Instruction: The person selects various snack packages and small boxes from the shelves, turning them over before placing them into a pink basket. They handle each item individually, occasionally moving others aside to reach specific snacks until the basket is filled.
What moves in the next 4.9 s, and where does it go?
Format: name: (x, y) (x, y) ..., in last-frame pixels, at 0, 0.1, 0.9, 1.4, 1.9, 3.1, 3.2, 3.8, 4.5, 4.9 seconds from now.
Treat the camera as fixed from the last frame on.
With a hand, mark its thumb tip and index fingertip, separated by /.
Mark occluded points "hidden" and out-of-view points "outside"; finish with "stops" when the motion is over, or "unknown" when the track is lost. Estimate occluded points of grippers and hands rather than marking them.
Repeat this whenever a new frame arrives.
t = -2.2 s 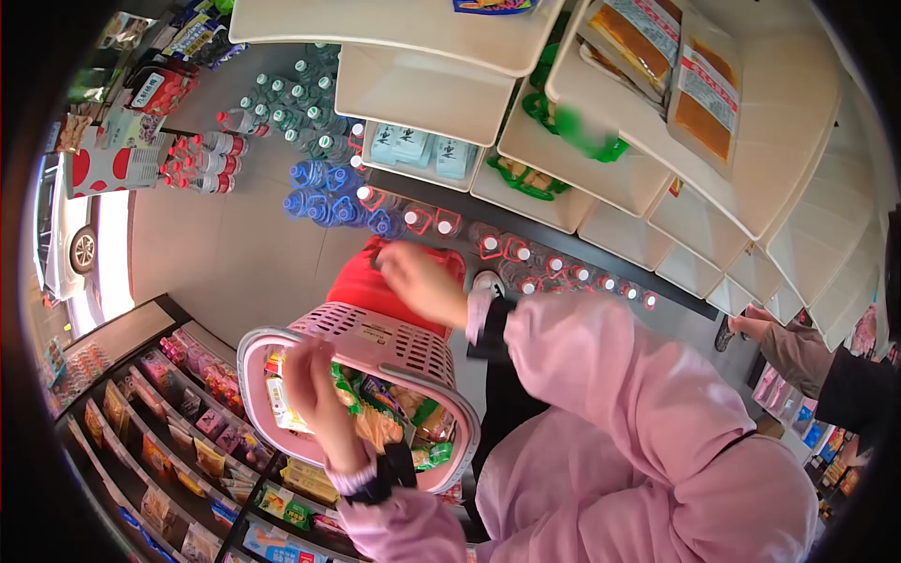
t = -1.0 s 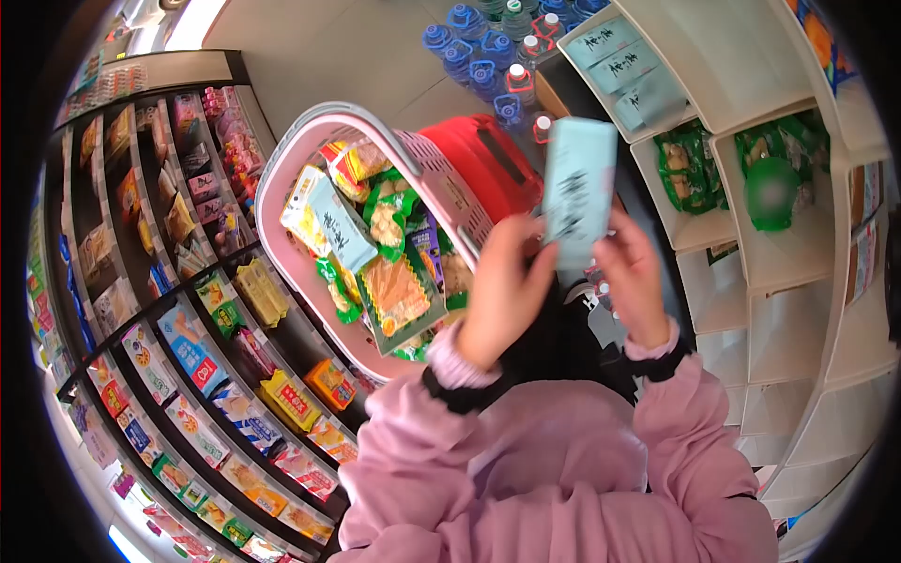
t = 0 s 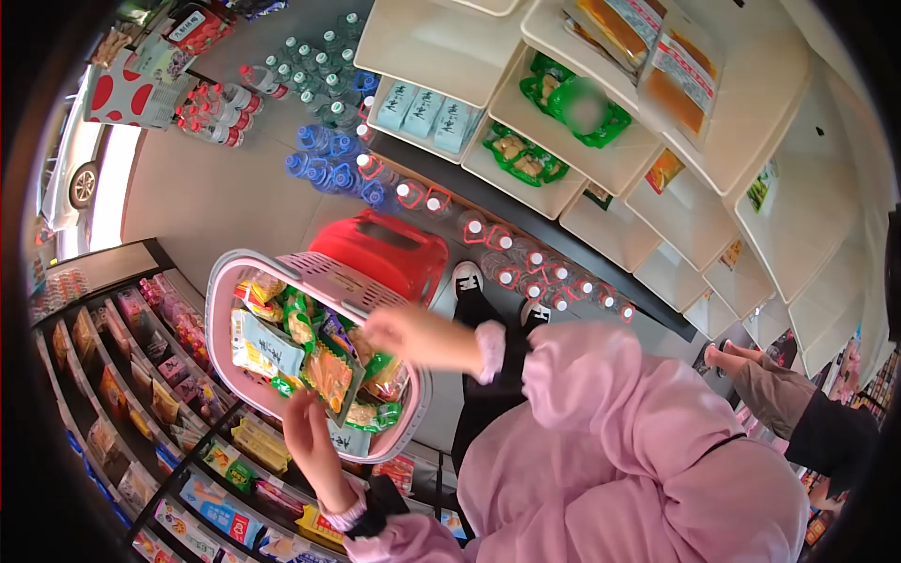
light blue snack packet: (452, 124) (452, 124) (446, 111) (418, 154) (284, 343) stops
light blue snack packet: (422, 113) (422, 113) (422, 113) (422, 113) (422, 113) (423, 101) (423, 101) (424, 100) (449, 206) (346, 374)
left hand: (316, 410)/(305, 392) (328, 327)/(323, 307) (443, 134)/(430, 129) (409, 170)/(402, 170) (286, 365)/(278, 359) (417, 127)/(405, 120) (415, 127)/(405, 122) (422, 127)/(422, 125) (446, 248)/(420, 227) (360, 394)/(336, 387)
right hand: (379, 337)/(371, 331) (398, 246)/(392, 242) (437, 135)/(442, 127) (434, 173)/(427, 153) (325, 374)/(307, 333) (418, 130)/(420, 123) (414, 129)/(415, 124) (417, 115)/(420, 117) (465, 242)/(450, 228) (401, 411)/(373, 379)

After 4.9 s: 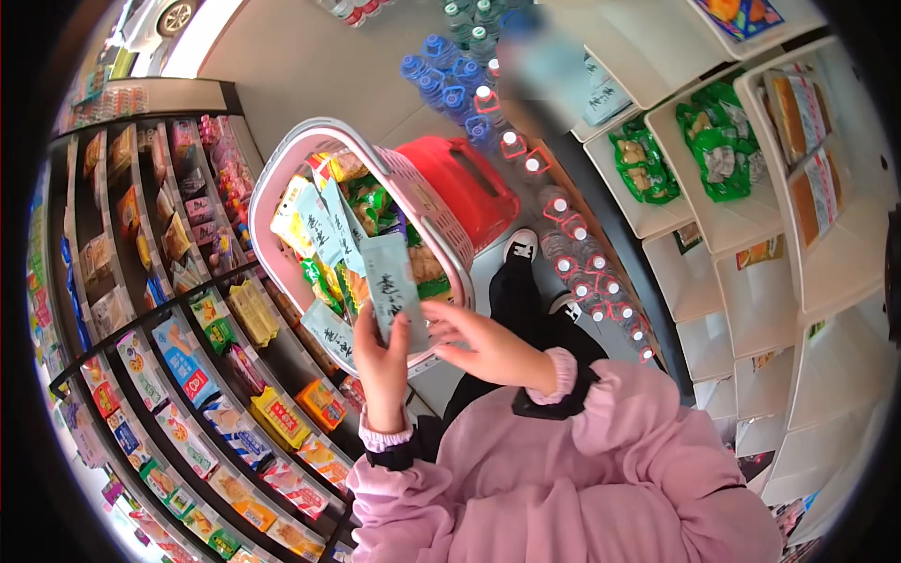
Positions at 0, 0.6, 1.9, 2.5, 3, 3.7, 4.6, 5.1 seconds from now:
light blue snack packet: (393, 290) (406, 251) stops
dark green dried tofu packet: (356, 289) (356, 289) (369, 295) (340, 310) (338, 399) (647, 367) (683, 275) (688, 259)
left hand: (401, 317)/(377, 298) (429, 350)/(418, 325) (337, 341)/(348, 334) (327, 357)/(327, 357) (344, 476)/(334, 469) (638, 393)/(644, 383) (695, 274)/(701, 261) (650, 365)/(664, 355)
right hand: (439, 353)/(426, 309) (478, 368)/(465, 340) (367, 364)/(387, 346) (368, 352)/(369, 341) (410, 469)/(383, 465) (658, 410)/(654, 400) (695, 296)/(705, 284) (629, 365)/(637, 347)

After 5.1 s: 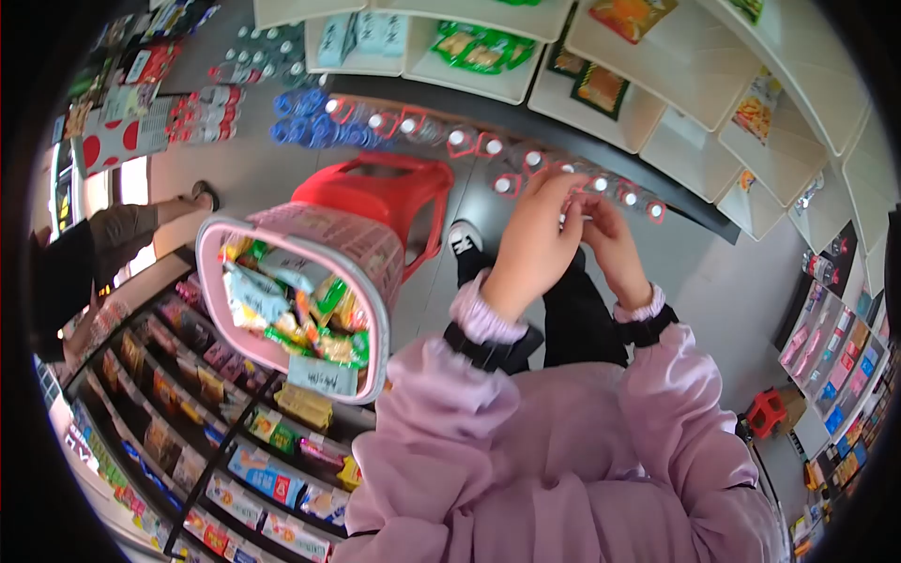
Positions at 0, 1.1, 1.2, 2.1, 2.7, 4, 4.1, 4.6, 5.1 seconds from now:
light blue snack packet: (293, 269) (257, 281) (257, 266) (377, 42) (385, 39) stops
purple snack packet: hidden hidden hidden hidden hidden (333, 317) (349, 316) (646, 260) (745, 237)
left hand: (573, 206)/(578, 181) (276, 308)/(279, 296) (276, 301)/(278, 279) (366, 66)/(371, 58) (361, 90)/(366, 75) (331, 351)/(332, 332) (348, 354)/(344, 327) (646, 289)/(646, 256) (744, 245)/(740, 241)
right hand: (577, 226)/(572, 201) (308, 339)/(304, 322) (301, 322)/(292, 285) (373, 75)/(372, 74) (377, 133)/(373, 119) (356, 365)/(365, 355) (390, 370)/(404, 359) (665, 299)/(658, 282) (751, 257)/(747, 248)

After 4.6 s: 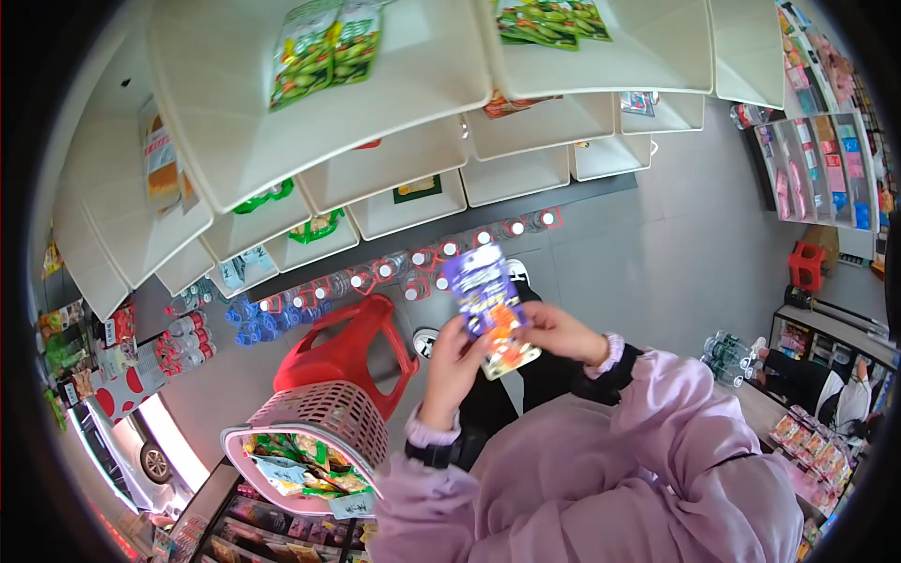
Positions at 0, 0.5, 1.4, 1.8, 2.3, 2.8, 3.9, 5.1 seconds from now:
purple snack packet: (490, 310) (617, 185) (590, 148) stops
bright green snack pouch: hidden hidden hidden (282, 468) (278, 457) (295, 445) (261, 341) (279, 172)
left hand: (488, 340)/(476, 313) (616, 196)/(612, 195) (571, 241)/(567, 227) (319, 480)/(315, 468) (311, 467)/(301, 458) (308, 461)/(306, 455) (255, 380)/(255, 357) (315, 484)/(297, 479)
right hand: (515, 335)/(502, 324) (632, 199)/(625, 193) (594, 230)/(586, 217) (383, 442)/(371, 438) (309, 465)/(293, 454) (328, 465)/(307, 451) (272, 355)/(282, 360) (312, 472)/(294, 458)

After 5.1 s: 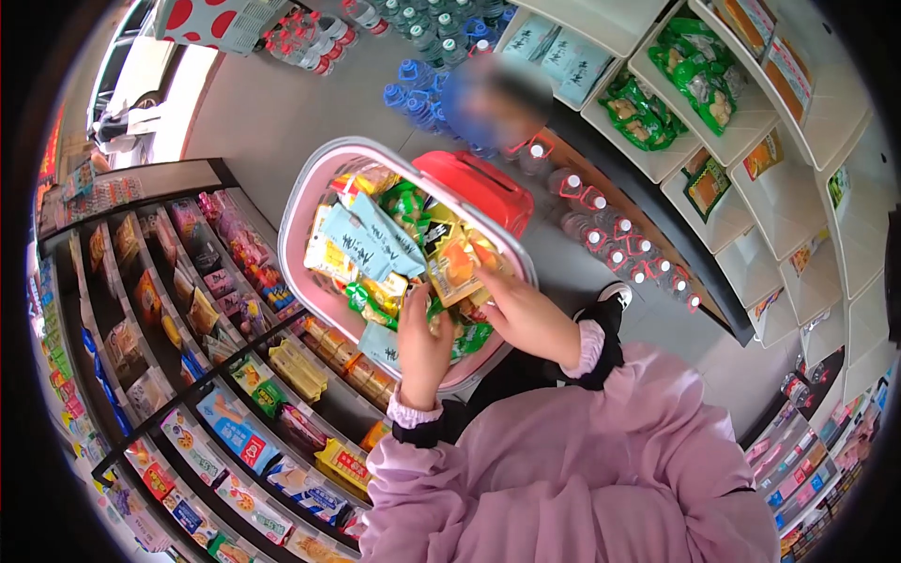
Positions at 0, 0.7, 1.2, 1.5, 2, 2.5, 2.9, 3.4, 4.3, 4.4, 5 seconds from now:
yellow snack packet: (463, 266) (460, 280) (663, 305) (764, 315) (760, 277) (765, 213) (764, 164) stops
yellow snack packet: (439, 229) (439, 229) (439, 229) (439, 229) (439, 229) (439, 229) (439, 229) (439, 229) (461, 257) (459, 271) (665, 253)
left hand: (441, 312)/(425, 287) (441, 310)/(441, 293) (680, 355)/(688, 331) (775, 334)/(781, 319) (775, 289)/(775, 273) (788, 191)/(788, 184) (733, 272)/(737, 254) (466, 330)/(468, 312) (447, 281)/(452, 274) (445, 293)/(451, 290) (656, 267)/(659, 251)
right hand: (493, 307)/(485, 272) (485, 304)/(480, 267) (694, 365)/(681, 351) (774, 355)/(770, 342) (785, 316)/(783, 302) (793, 225)/(792, 212) (738, 308)/(733, 301) (535, 341)/(522, 324) (487, 309)/(480, 287) (493, 322)/(482, 301) (685, 293)/(671, 282)

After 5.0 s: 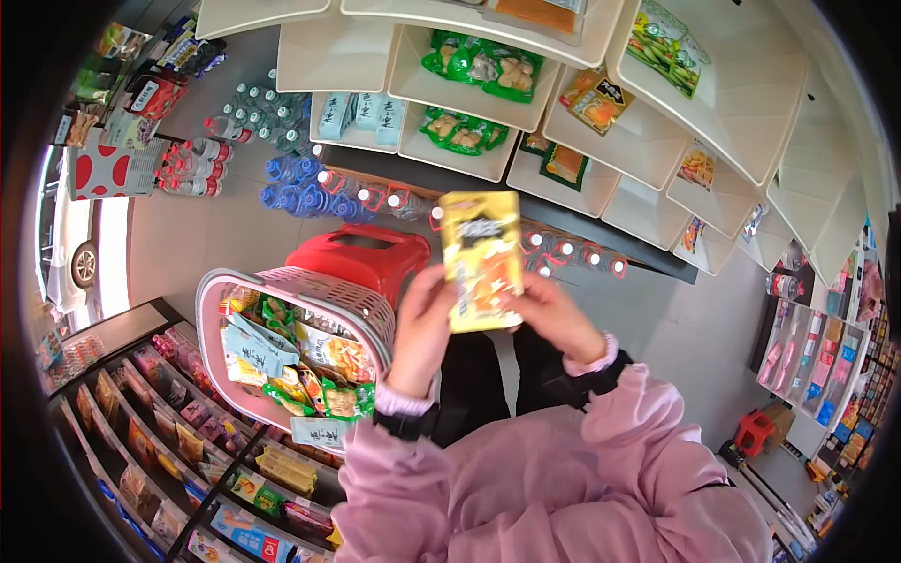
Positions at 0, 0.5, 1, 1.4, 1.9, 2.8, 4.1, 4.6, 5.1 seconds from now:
yellow snack packet: (481, 260) (606, 118) (592, 102) stops
bright green snack pouch: (346, 400) (346, 400) (346, 400) (346, 400) (326, 402) (328, 331) (455, 125) (436, 129) (436, 129)
left hand: (453, 286)/(456, 267) (609, 121)/(597, 111) (594, 199)/(592, 175) (366, 387)/(366, 369) (324, 413)/(311, 399) (297, 354)/(301, 324) (447, 133)/(436, 115) (429, 240)/(437, 220) (287, 388)/(276, 371)
right hand: (502, 296)/(490, 289) (638, 141)/(630, 129) (605, 207)/(603, 182) (429, 373)/(413, 352) (339, 400)/(340, 397) (357, 323)/(359, 314) (472, 141)/(476, 129) (451, 265)/(446, 263) (288, 372)/(274, 350)

